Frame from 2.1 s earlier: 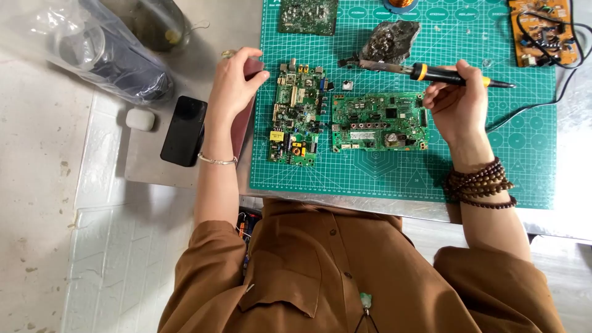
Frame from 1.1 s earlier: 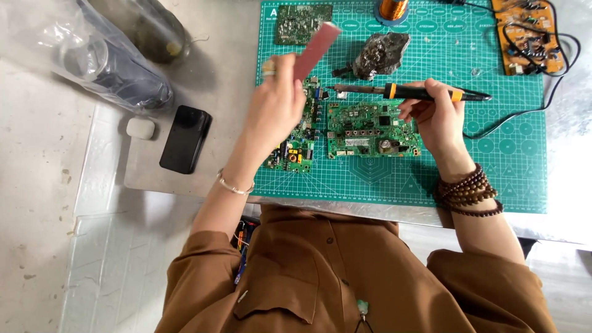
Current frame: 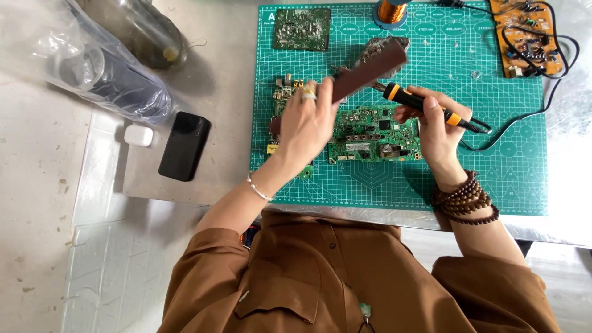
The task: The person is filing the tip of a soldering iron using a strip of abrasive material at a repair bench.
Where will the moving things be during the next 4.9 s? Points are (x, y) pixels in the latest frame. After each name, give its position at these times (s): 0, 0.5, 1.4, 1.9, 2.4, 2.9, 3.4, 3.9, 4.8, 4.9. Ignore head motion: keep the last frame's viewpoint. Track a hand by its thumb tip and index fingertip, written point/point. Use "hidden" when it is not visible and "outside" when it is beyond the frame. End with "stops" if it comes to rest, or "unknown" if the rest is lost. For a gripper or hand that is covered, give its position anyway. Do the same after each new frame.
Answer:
black and orange soldering iron: (399, 94) (398, 92) (318, 72) (305, 41) (326, 83) (341, 100) (344, 101) (345, 102) (349, 106) (350, 106)
maroon sandpaper strip: (344, 85) (339, 81) (346, 85) (332, 81) (430, 41) (376, 82) (371, 93) (368, 94) (386, 92) (386, 93)
left hand: (336, 101)/(331, 81) (328, 101)/(322, 79) (361, 102)/(381, 79) (344, 96)/(355, 85) (330, 93)/(325, 75) (347, 109)/(349, 104) (348, 107)/(352, 108) (348, 109)/(352, 109) (351, 112)/(359, 112) (352, 112)/(359, 112)
right hand: (429, 98)/(410, 90) (430, 99)/(409, 88) (364, 100)/(349, 79) (322, 139)/(322, 138) (423, 80)/(412, 60) (378, 109)/(377, 119) (379, 109)/(378, 120) (378, 108)/(376, 114) (385, 115)/(393, 111) (377, 117)/(387, 113)

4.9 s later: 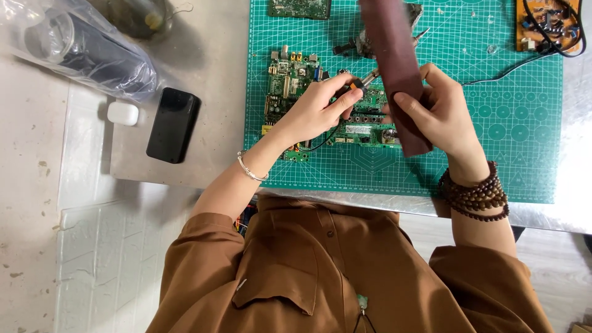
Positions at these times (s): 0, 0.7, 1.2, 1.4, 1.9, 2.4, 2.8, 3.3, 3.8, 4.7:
maroon sandpaper strip: (398, 70) (388, 73) (389, 73) (390, 72) (388, 73) (389, 73) (391, 72) (386, 77) (388, 76) (398, 69)
left hand: (358, 92)/(366, 91) (359, 94)/(365, 91) (359, 95)/(365, 92) (359, 95)/(365, 92) (359, 96)/(364, 92) (359, 100)/(364, 92) stops
right hand: (385, 98)/(397, 94) (386, 89)/(389, 103) (386, 87)/(388, 101) (388, 87)/(388, 101) (385, 88)/(389, 104) (386, 89)/(388, 102) (390, 84)/(390, 98) (380, 90)/(383, 104) (382, 90)/(383, 103) (393, 82)/(392, 99)

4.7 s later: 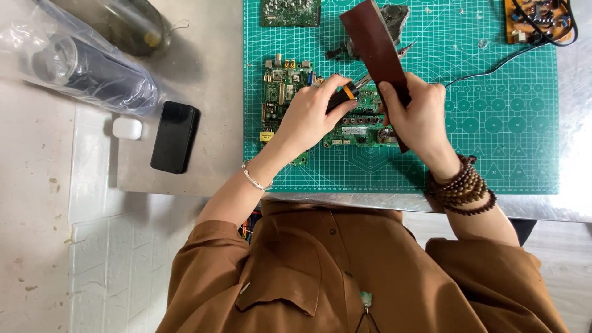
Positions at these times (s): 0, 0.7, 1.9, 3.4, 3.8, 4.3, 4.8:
maroon sandpaper strip: (387, 68) (382, 70) (375, 79) (373, 77) (384, 71) stops
left hand: (355, 102)/(351, 84) (353, 101)/(351, 85) (343, 88)/(353, 102) (340, 83)/(350, 105) (339, 81)/(347, 108) (343, 85)/(351, 108) (346, 86)/(349, 111)
right hand: (382, 81)/(383, 97) (380, 83)/(381, 96) (372, 93)/(376, 109) (372, 93)/(376, 108) (381, 82)/(384, 99) stops

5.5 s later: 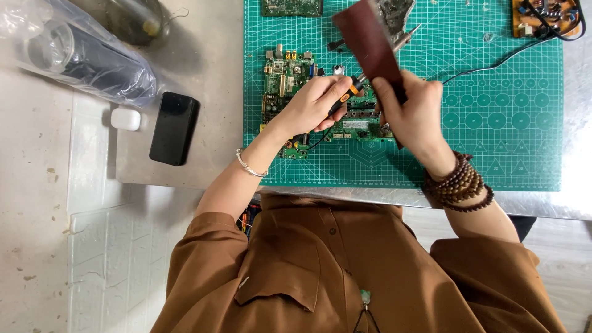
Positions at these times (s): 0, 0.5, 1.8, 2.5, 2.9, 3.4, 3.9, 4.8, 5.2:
maroon sandpaper strip: (381, 65) (381, 66) (404, 59) (420, 54) (415, 57) (420, 56) (422, 52) (464, 46) (451, 46)
left hand: (349, 77)/(353, 106) (358, 89)/(355, 92) (361, 94)/(351, 76) (357, 93)/(360, 92) (361, 95)/(358, 82) (362, 97)/(354, 79) (360, 95)/(353, 76) stops
right hand: (377, 79)/(379, 97) (378, 78)/(382, 94) (420, 66)/(419, 56) (439, 75)/(433, 57) (436, 74)/(428, 67) (443, 67)/(435, 68) (447, 66)/(439, 67) (450, 45)/(445, 66) (435, 51)/(429, 77)

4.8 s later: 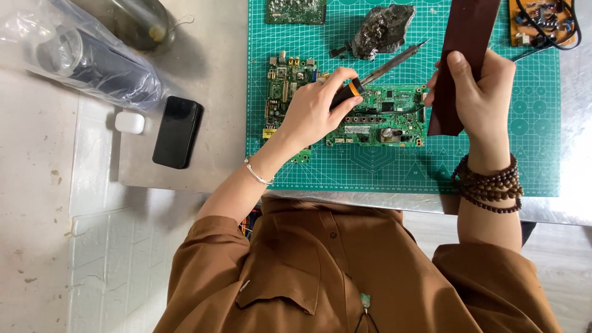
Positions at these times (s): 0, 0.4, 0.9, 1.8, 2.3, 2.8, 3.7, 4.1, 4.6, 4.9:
black and orange soldering iron: (353, 89) (354, 92) (353, 91) (348, 87) (345, 85) (350, 87) (340, 76) (341, 80) (345, 86) (347, 87)
maroon sandpaper strip: (462, 54) (450, 53) (439, 52) (439, 51) (435, 52) (436, 50) (455, 45) (449, 50) (440, 50) (435, 52)
left hand: (358, 98)/(353, 80) (359, 102)/(354, 82) (358, 102)/(356, 83) (351, 95)/(351, 76) (347, 90)/(349, 73) (352, 94)/(354, 77) (345, 85)/(341, 64) (350, 90)/(348, 60) (354, 97)/(347, 75) (355, 97)/(348, 76)
right hand: (449, 53)/(444, 73) (435, 58)/(429, 84) (430, 60)/(425, 88) (431, 59)/(424, 90) (425, 61)/(420, 91) (427, 58)/(422, 90) (460, 50)/(427, 61) (439, 60)/(433, 74) (432, 60)/(426, 83) (431, 59)/(423, 79)

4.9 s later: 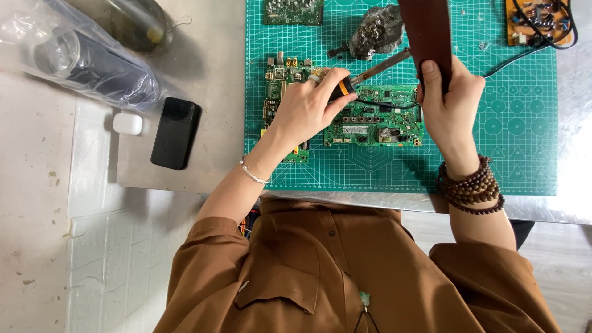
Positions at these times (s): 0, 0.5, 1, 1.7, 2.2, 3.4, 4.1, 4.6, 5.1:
maroon sandpaper strip: (432, 52) (398, 60) (389, 67) (401, 58) (384, 68) (411, 50) (397, 59) (403, 53) (390, 60)
right hand: (428, 59)/(420, 79) (400, 70)/(404, 93) (392, 73)/(395, 98) (402, 69)/(405, 95) (387, 78)/(390, 102) (411, 64)/(411, 85) (398, 71)/(400, 98) (405, 64)/(403, 90) (391, 72)/(390, 98)

